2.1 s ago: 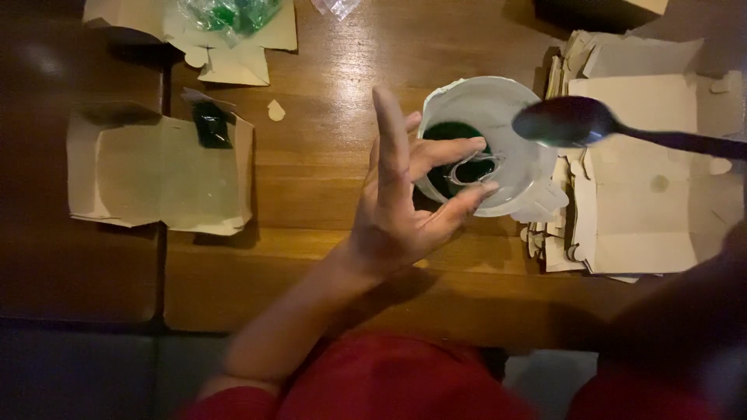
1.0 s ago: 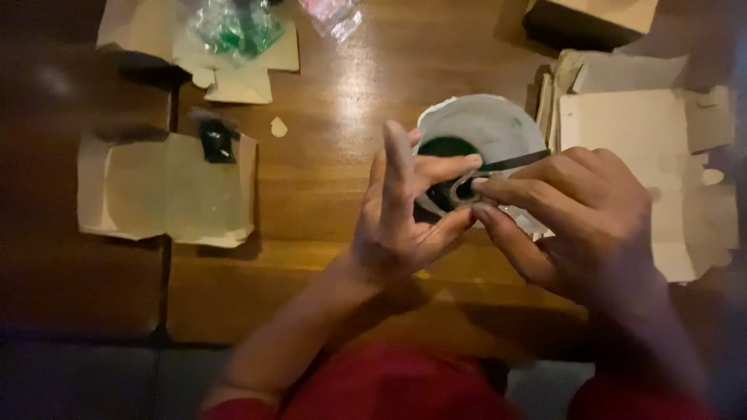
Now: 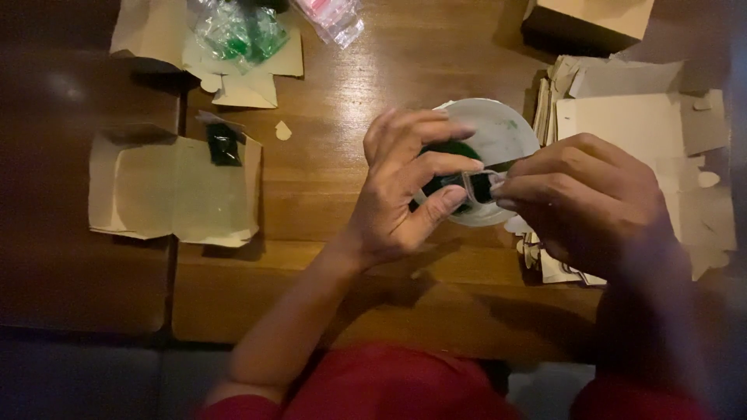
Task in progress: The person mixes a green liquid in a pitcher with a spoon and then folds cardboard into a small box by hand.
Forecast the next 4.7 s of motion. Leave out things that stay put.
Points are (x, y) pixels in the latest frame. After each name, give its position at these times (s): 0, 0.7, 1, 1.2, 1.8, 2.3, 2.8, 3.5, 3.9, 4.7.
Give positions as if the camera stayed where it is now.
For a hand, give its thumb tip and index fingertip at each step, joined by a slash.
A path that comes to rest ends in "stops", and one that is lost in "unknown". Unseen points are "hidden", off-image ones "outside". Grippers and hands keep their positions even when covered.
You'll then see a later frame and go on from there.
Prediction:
left hand: (461, 191)/(476, 170) (454, 176)/(460, 175) (454, 179)/(461, 177) (457, 182)/(465, 179) (462, 175)/(469, 169) (473, 181)/(474, 171) (471, 182)/(474, 177) (472, 185)/(476, 178) (470, 181)/(475, 179) (468, 181)/(466, 179)
right hand: (505, 196)/(501, 194) (485, 191)/(503, 154) (493, 182)/(510, 154) (495, 184)/(507, 158) (502, 171)/(529, 148) (498, 179)/(518, 146) (494, 185)/(504, 149) (501, 177)/(500, 153) (502, 178)/(496, 154) (501, 182)/(512, 150)

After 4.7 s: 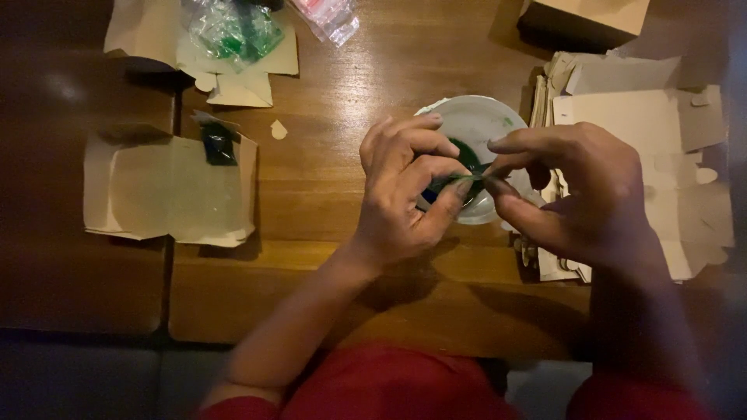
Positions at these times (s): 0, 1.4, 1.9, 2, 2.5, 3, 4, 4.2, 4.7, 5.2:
small zip bag of green liquid: (473, 180) (459, 153) (477, 155) (474, 154) (471, 156) (468, 157) (473, 155) (472, 153) (302, 144) (216, 152)
left hand: (462, 181)/(461, 179) (442, 158)/(428, 144) (473, 157)/(476, 136) (475, 165)/(475, 141) (472, 170)/(470, 147) (467, 166)/(467, 153) (469, 167)/(471, 149) (471, 166)/(473, 150) (274, 134)/(271, 134) (194, 149)/(196, 148)
right hand: (496, 181)/(506, 149) (510, 154)/(508, 143) (502, 152)/(508, 152) (497, 151)/(505, 154) (482, 166)/(498, 158) (486, 169)/(495, 163) (494, 174)/(497, 161) (486, 171)/(486, 149) (493, 153)/(495, 122) (485, 163)/(490, 130)

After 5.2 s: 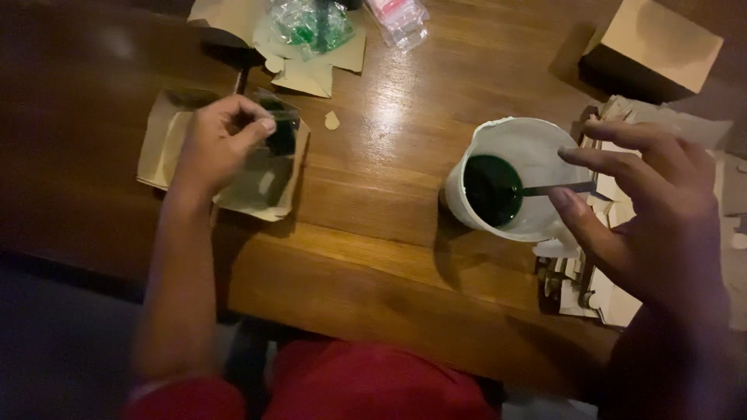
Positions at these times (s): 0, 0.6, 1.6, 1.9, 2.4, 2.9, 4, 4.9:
translucent plastic pitcher: (511, 182) (511, 182) (516, 141) (520, 72) (528, 3) (511, 17) stops
flat cardboard box blank: (677, 222) (677, 222) (677, 222) (677, 222) (677, 222) (677, 222) (688, 236) (432, 222)
left hand: (268, 125)/(270, 124) (287, 122)/(279, 100) (474, 202)/(443, 127) (467, 206)/(454, 136) (467, 205)/(458, 143) (470, 205)/(464, 143) (472, 216)/(475, 158) (363, 109)/(392, 99)
right hand: (556, 187)/(569, 157) outside/(729, 117) (541, 193)/(551, 204) (539, 114)/(549, 134) (548, 26)/(552, 44) (563, 109)/(594, 78) (651, 284)/(657, 289) (454, 236)/(461, 219)

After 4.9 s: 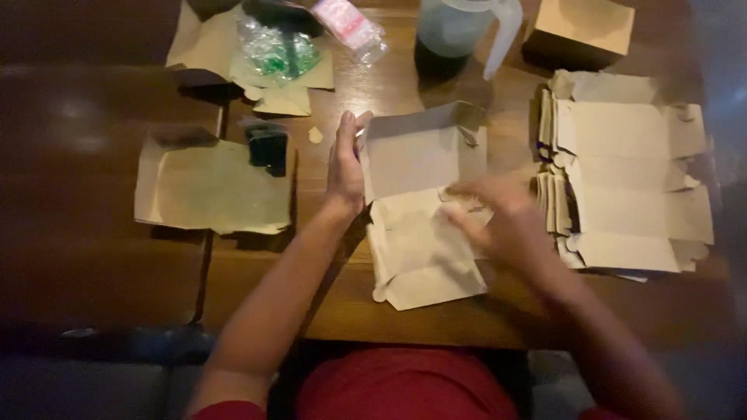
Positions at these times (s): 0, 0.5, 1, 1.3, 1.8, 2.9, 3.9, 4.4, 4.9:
flat cardboard box blank: (425, 203) (437, 229) (440, 227) (446, 231) (444, 230) (385, 178) (382, 184) (380, 176) (385, 176)
left hand: (346, 117)/(368, 109) (395, 156)/(410, 142) (412, 196)/(422, 170) (419, 207)/(426, 172) (423, 207)/(426, 174) (439, 262)/(423, 205) (446, 229)/(461, 208) (425, 202)/(454, 190) (433, 226)/(445, 203)
right hand: (446, 211)/(450, 195) (482, 161)/(483, 146) (448, 188)/(447, 162) (438, 184)/(431, 160) (485, 183)/(479, 151) (490, 230)/(467, 201) (476, 207)/(493, 186) (456, 212)/(465, 183) (467, 184)/(485, 135)

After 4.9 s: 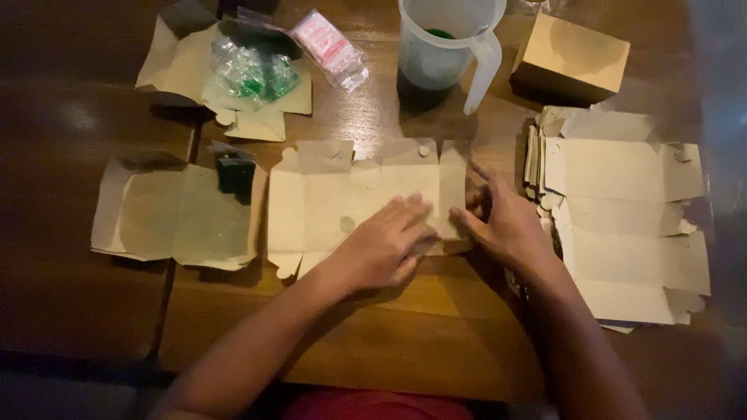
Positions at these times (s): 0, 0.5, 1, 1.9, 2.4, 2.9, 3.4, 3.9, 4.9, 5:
flat cardboard box blank: (366, 205) (375, 229) (376, 228) (381, 230) (385, 226) (383, 228) (382, 227) (382, 227) (421, 205) (419, 205)
left hand: (415, 258)/(428, 235) (422, 270)/(431, 228) (424, 267)/(431, 227) (427, 270)/(427, 229) (400, 206)/(401, 189) (390, 201)/(392, 171) (390, 207)/(387, 201) (387, 234)/(389, 219) (409, 254)/(407, 225) (404, 240)/(401, 223)
right hand: (450, 219)/(471, 168) (465, 201)/(469, 184) (471, 226)/(474, 224) (428, 222)/(425, 204) (446, 213)/(449, 198) (440, 216)/(445, 192) (424, 217)/(414, 193) (430, 217)/(424, 197) (435, 252)/(441, 233) (436, 254)/(439, 235)

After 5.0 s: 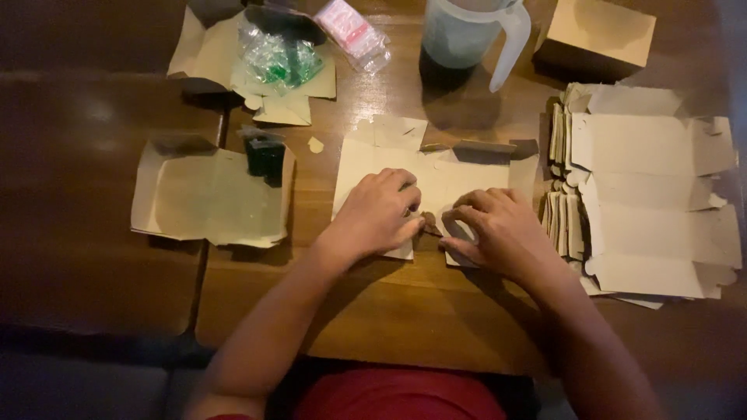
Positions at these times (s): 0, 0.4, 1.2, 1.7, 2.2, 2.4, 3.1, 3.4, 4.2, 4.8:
flat cardboard box blank: (431, 190) (429, 190) (435, 176) (441, 179) (441, 188) (431, 190) (441, 207) (438, 206) (450, 212) (454, 208)
left hand: (416, 225)/(413, 208) (415, 219)/(413, 203) (426, 233)/(422, 206) (409, 234)/(416, 212) (394, 224)/(419, 194) (395, 223)/(404, 180) (388, 242)/(396, 204) (390, 237)/(384, 209) (385, 201)/(374, 144) (384, 211)/(377, 181)
right hand: (448, 239)/(451, 220) (433, 247)/(434, 235) (443, 218)/(437, 188) (453, 216)/(446, 189) (401, 260)/(396, 240) (402, 260)/(397, 237) (415, 160)/(412, 143) (411, 208)/(417, 187) (419, 187)/(418, 165) (389, 182)/(376, 166)

